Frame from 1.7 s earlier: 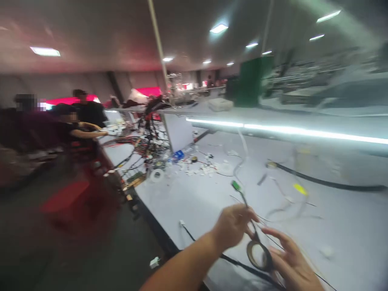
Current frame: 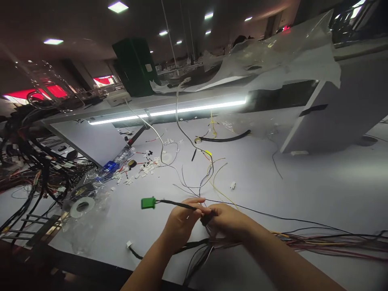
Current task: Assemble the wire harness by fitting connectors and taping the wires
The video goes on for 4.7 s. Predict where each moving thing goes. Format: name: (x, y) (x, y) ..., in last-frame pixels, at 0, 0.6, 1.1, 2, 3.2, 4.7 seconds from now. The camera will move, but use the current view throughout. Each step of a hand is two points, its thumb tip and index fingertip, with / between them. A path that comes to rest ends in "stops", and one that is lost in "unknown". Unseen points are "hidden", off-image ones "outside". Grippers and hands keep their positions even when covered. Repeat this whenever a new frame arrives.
black-taped multicolored wire harness: (209, 239) (210, 237) (209, 231) (208, 229) (210, 221) (208, 236)
black tape roll: (207, 218) (206, 224) (213, 219) (225, 217) hidden hidden
left hand: (200, 207)/(207, 211) (203, 211)/(207, 218) (204, 220)/(211, 225) (195, 213)/(200, 212) (206, 211)/(202, 225) (144, 235)/(151, 235)
right hand: (206, 224)/(203, 221) (209, 229)/(207, 223) (210, 222)/(205, 220) (226, 222)/(218, 222) (205, 273)/(202, 280) (235, 194)/(229, 184)

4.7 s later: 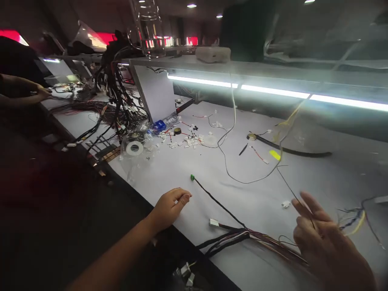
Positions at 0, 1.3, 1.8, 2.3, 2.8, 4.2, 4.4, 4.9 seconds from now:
black-taped multicolored wire harness: (250, 234) (239, 250) (237, 246) (239, 223) (208, 182) (221, 190) stops
left hand: (188, 197)/(192, 200) outside outside/(175, 281) (179, 200)/(184, 198) (193, 137)/(194, 137) (206, 158)/(202, 150) (206, 158)/(203, 150) (210, 157)/(208, 152)
right hand: (317, 217)/(302, 200) (211, 199)/(210, 203) (213, 198)/(210, 201) (218, 173)/(215, 174) (216, 155)/(215, 155) (215, 158)/(215, 161) stops

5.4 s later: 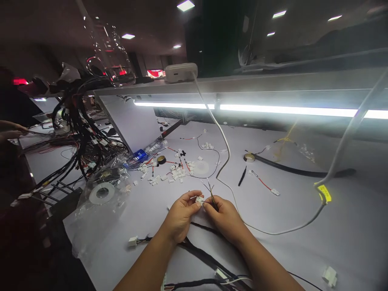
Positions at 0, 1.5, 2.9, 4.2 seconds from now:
small white connector housing: (199, 201) (201, 204) (189, 207) (196, 202)
left hand: (202, 204)/(201, 194) (206, 211)/(205, 204) (201, 204)/(197, 195) (194, 199)/(195, 196)
right hand: (205, 203)/(204, 208) (213, 192)/(212, 194) (210, 197)/(203, 195) (205, 203)/(205, 207)

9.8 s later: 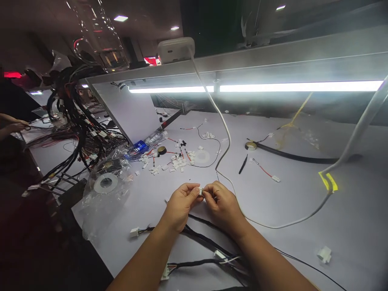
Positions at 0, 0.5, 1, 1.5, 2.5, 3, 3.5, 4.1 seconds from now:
small white connector housing: (200, 192) (200, 192) (191, 199) (199, 192) stops
left hand: (200, 188)/(199, 187) (201, 189)/(200, 187) (202, 192)/(204, 194) (197, 188)/(199, 186) (201, 191)/(201, 190) stops
right hand: (206, 192)/(204, 195) (207, 190)/(203, 192) (211, 191)/(203, 183) (208, 193)/(208, 198) (205, 197)/(206, 202) stops

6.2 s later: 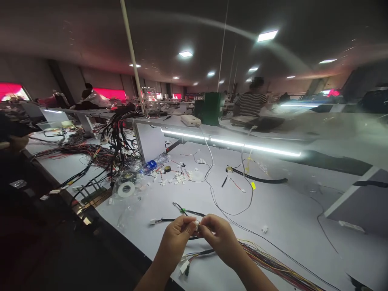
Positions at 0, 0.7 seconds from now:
black-taped multicolored wire harness: (233, 247) (221, 251)
small white connector housing: (197, 226) (184, 219)
left hand: (195, 223)/(196, 222) (182, 221)/(187, 218)
right hand: (201, 228)/(201, 231) (186, 222)/(181, 218)

